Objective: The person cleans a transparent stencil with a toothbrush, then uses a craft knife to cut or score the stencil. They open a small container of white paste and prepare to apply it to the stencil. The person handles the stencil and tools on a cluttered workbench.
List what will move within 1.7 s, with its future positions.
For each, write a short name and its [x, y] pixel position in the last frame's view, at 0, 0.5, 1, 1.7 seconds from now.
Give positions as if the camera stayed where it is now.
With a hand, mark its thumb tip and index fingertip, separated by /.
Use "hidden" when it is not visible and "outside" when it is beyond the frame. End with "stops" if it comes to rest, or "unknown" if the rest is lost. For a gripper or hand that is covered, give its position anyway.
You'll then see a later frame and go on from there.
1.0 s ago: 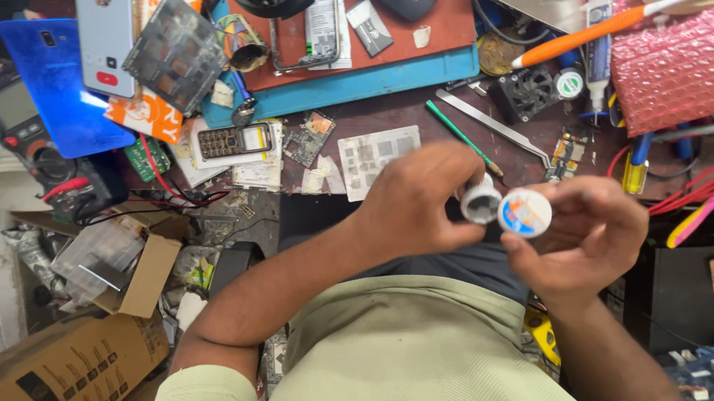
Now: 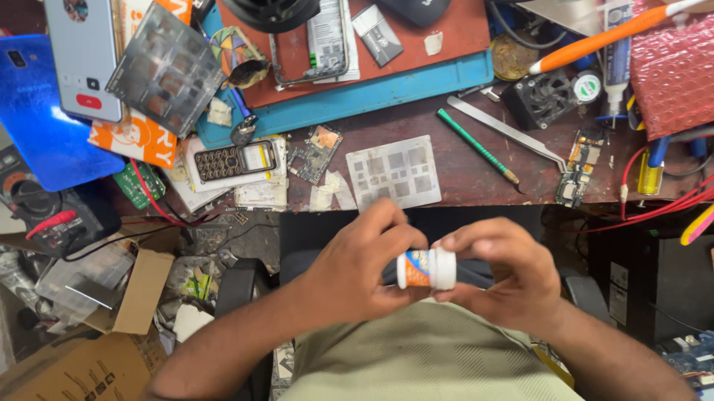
left hand: [427, 296]/[419, 252] [409, 232]/[410, 249] [410, 224]/[405, 242] [417, 227]/[409, 245]
right hand: [438, 299]/[469, 247] [429, 286]/[460, 270] [438, 273]/[471, 271] [427, 289]/[461, 295]

